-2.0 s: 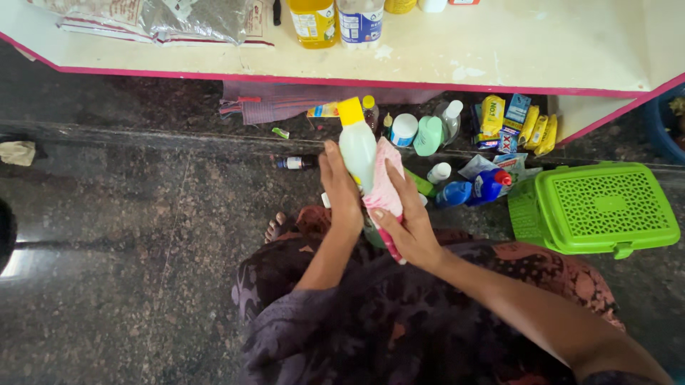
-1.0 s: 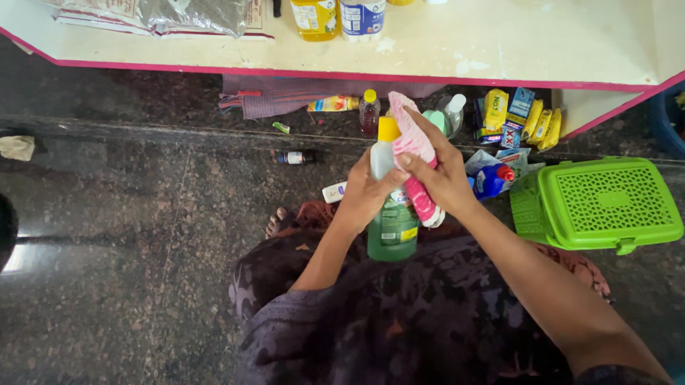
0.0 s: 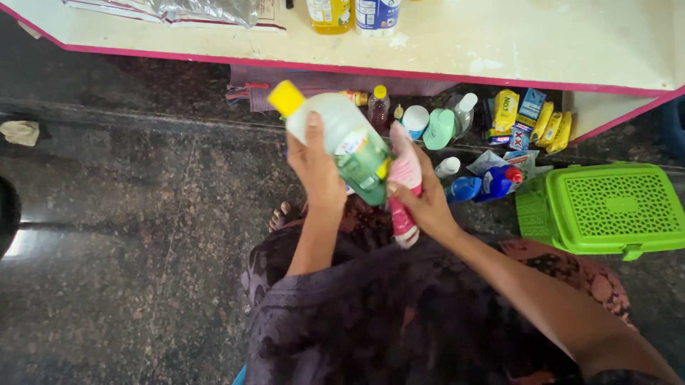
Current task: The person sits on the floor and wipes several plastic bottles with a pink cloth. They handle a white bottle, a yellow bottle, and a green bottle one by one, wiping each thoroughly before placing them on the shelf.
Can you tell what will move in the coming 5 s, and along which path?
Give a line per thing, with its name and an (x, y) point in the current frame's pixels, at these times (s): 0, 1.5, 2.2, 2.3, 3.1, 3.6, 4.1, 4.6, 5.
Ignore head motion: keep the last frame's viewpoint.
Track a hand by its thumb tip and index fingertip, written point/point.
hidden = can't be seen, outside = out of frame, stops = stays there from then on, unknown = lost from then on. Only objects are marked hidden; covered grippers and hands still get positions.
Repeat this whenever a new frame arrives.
green cleaner bottle with yellow cap: (345, 147) (413, 190) (360, 150) (380, 159) (400, 156) (375, 149) (378, 151) (378, 141) (354, 131)
pink cloth: (405, 184) (452, 152) (398, 185) (415, 169) (424, 155) (403, 164) (415, 172) (413, 157) (409, 197)
left hand: (316, 119)/(318, 109) (431, 183)/(422, 159) (364, 137)/(355, 122) (385, 148)/(378, 130) (392, 140)/(399, 121) (360, 128)/(374, 116) (357, 129)/(365, 126) (372, 132)/(363, 134) (337, 120)/(333, 112)
right hand: (392, 182)/(404, 144) (430, 149)/(447, 96) (382, 189)/(407, 134) (396, 169)/(419, 119) (405, 156)/(425, 107) (386, 177)/(402, 126) (400, 169)/(415, 123) (397, 159)/(420, 115) (404, 165)/(394, 133)

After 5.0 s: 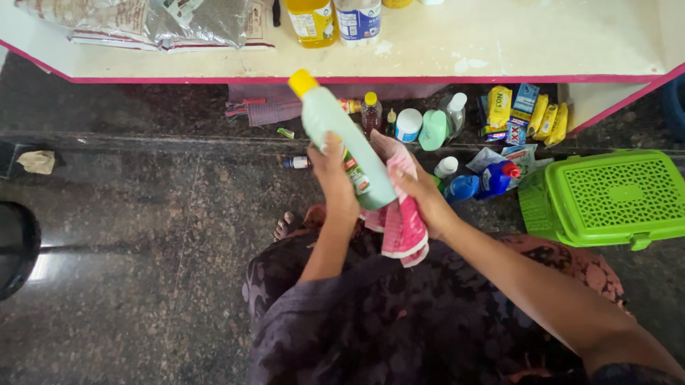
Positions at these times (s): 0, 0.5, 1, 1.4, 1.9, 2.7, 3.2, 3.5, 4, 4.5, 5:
green cleaner bottle with yellow cap: (345, 143) (365, 156) (361, 160) (395, 184) (388, 188) (395, 184) (387, 182) (365, 170) (383, 178) (365, 173) (348, 167)
pink cloth: (400, 203) (393, 174) (405, 180) (413, 160) (386, 176) (411, 154) (408, 160) (376, 203) (403, 173) (405, 187) (405, 222)
left hand: (327, 134)/(324, 127) (342, 138)/(363, 132) (343, 136)/(350, 147) (378, 162)/(385, 159) (349, 159)/(379, 160) (368, 157)/(387, 158) (359, 154)/(381, 154) (338, 149)/(356, 152) (359, 154)/(373, 153) (328, 148)/(356, 149) (302, 146)/(345, 140)
right hand: (392, 173)/(382, 143) (383, 196)/(380, 159) (388, 185)/(392, 148) (396, 171)/(400, 137) (380, 204)/(374, 176) (392, 168)/(394, 136) (392, 179)/(393, 144) (373, 229)/(365, 196) (388, 196)/(389, 160) (390, 193)/(388, 160) (403, 181)/(385, 161)

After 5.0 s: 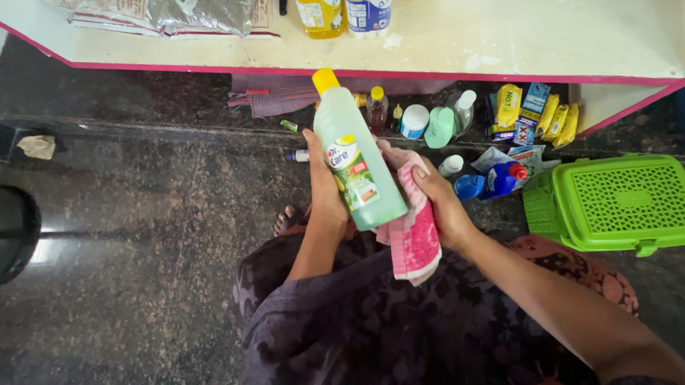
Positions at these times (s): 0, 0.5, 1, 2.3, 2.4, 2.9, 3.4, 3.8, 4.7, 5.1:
green cleaner bottle with yellow cap: (354, 156) (380, 180) (385, 171) (374, 169) (385, 175) (369, 177) (392, 196) (389, 191) (394, 191) (370, 172)
pink cloth: (411, 216) (393, 186) (377, 213) (368, 225) (375, 217) (385, 194) (403, 166) (378, 188) (428, 174) (409, 209)
left hand: (307, 133)/(351, 128) (367, 161)/(387, 158) (351, 148)/(402, 150) (333, 142)/(388, 142) (348, 151)/(403, 163) (337, 150)/(388, 151) (361, 159)/(401, 161) (351, 151)/(403, 157) (365, 152)/(400, 150) (346, 144)/(361, 144)
right hand: (411, 174)/(393, 151) (386, 203)/(382, 163) (381, 245)/(366, 215) (373, 260)/(357, 231) (374, 246)/(361, 217) (377, 226)/(370, 188) (390, 189)/(392, 151) (377, 220)/(366, 189) (414, 159)/(414, 126) (395, 180)/(396, 152)

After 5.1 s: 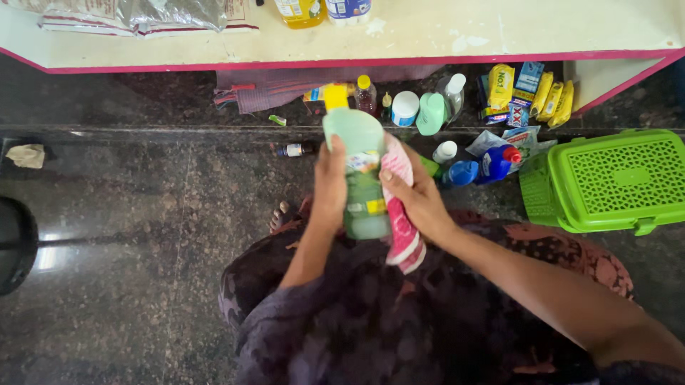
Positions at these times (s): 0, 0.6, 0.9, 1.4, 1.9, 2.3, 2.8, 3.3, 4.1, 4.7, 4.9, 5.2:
green cleaner bottle with yellow cap: (360, 166) (343, 166) (389, 184) (361, 179) (353, 176) (368, 172) (367, 171) (371, 178) (376, 168) (374, 166) (341, 158) (373, 175)
pink cloth: (400, 201) (381, 207) (420, 170) (386, 184) (367, 179) (413, 181) (409, 195) (398, 179) (406, 166) (417, 186) (388, 209) (406, 185)
left hand: (334, 138)/(350, 138) (327, 144)/(332, 141) (384, 159)/(385, 155) (344, 149)/(356, 149) (329, 145)/(347, 146) (331, 140)/(354, 139) (352, 145)/(352, 142) (362, 153)/(361, 142) (370, 141)/(373, 133) (343, 136)/(366, 135) (311, 134)/(327, 128) (349, 140)/(370, 140)
right hand: (384, 172)/(385, 144) (373, 196)/(381, 161) (412, 141)/(414, 115) (375, 182)/(380, 143) (364, 203)/(358, 165) (400, 149)/(387, 135) (396, 149)/(383, 137) (385, 162)/(387, 127) (391, 154)/(399, 111) (402, 150)/(396, 123) (371, 192)/(375, 153) (393, 154)/(390, 119)

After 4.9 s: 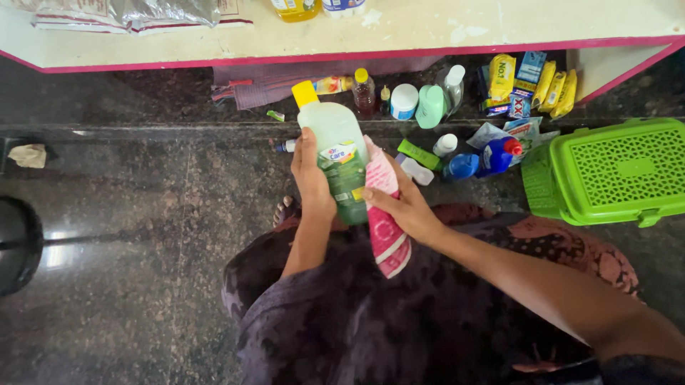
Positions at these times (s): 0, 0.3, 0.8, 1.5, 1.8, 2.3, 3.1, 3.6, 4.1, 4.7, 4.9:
green cleaner bottle with yellow cap: (337, 156) (370, 172) (367, 135) (394, 141) (360, 121) (390, 144) (328, 137) (373, 154) (394, 168) (394, 173) (350, 152)
pink cloth: (385, 206) (403, 181) (404, 225) (423, 137) (375, 154) (425, 139) (363, 182) (377, 149) (416, 137) (424, 136) (386, 172)
left hand: (306, 133)/(323, 126) (345, 137)/(367, 136) (339, 131)/(332, 110) (384, 165)/(390, 148) (336, 130)/(367, 126) (378, 145)/(384, 142) (314, 133)/(327, 127) (342, 144)/(367, 146) (372, 155)/(391, 158) (365, 155)/(392, 162) (325, 141)/(354, 145)
right hand: (368, 189)/(371, 150) (389, 151)/(385, 115) (395, 156)/(365, 159) (408, 111)/(424, 70) (367, 183)/(372, 137) (407, 119)/(415, 80) (363, 204)/(364, 157) (370, 172)/(368, 128) (395, 131)/(411, 81) (409, 115)/(418, 80) (373, 169)/(386, 125)

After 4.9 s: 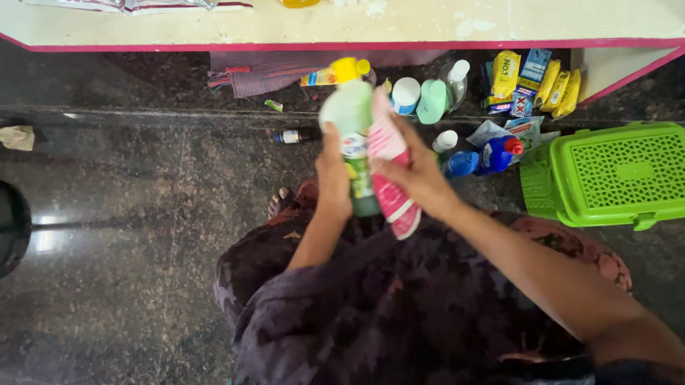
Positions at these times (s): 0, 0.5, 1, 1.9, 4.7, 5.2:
green cleaner bottle with yellow cap: (354, 141) (370, 139) (351, 127) (357, 134) (414, 3) hidden
pink cloth: (391, 164) (405, 179) (365, 168) (381, 196) (418, 47) hidden
left hand: (329, 129)/(358, 134) (356, 130)/(359, 122) (323, 115)/(345, 122) (346, 121)/(345, 104) (339, 123)/(347, 107) (347, 122)/(356, 109)
right hand: (378, 159)/(393, 115) (379, 163)/(377, 139) (349, 179)/(364, 124) (360, 190)/(384, 126) outside unknown

